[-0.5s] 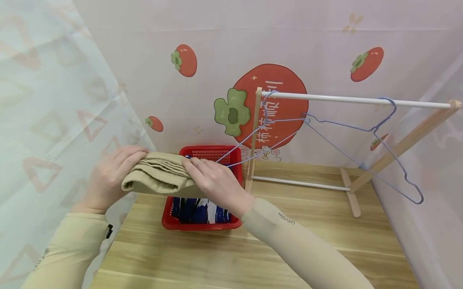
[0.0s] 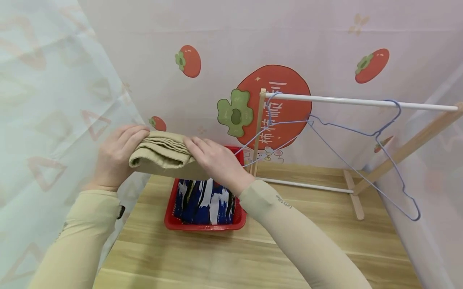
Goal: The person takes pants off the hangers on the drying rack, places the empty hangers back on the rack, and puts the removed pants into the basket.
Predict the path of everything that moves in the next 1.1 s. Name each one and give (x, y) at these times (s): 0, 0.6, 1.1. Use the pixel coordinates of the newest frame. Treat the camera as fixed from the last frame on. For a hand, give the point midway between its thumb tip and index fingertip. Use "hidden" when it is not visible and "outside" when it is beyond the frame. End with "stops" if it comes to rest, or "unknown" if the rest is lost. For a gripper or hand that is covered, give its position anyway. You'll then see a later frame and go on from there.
khaki pants: (166, 156) (204, 164) (207, 153)
left hand: (144, 137) (185, 147) (191, 137)
right hand: (187, 145) (227, 154) (229, 136)

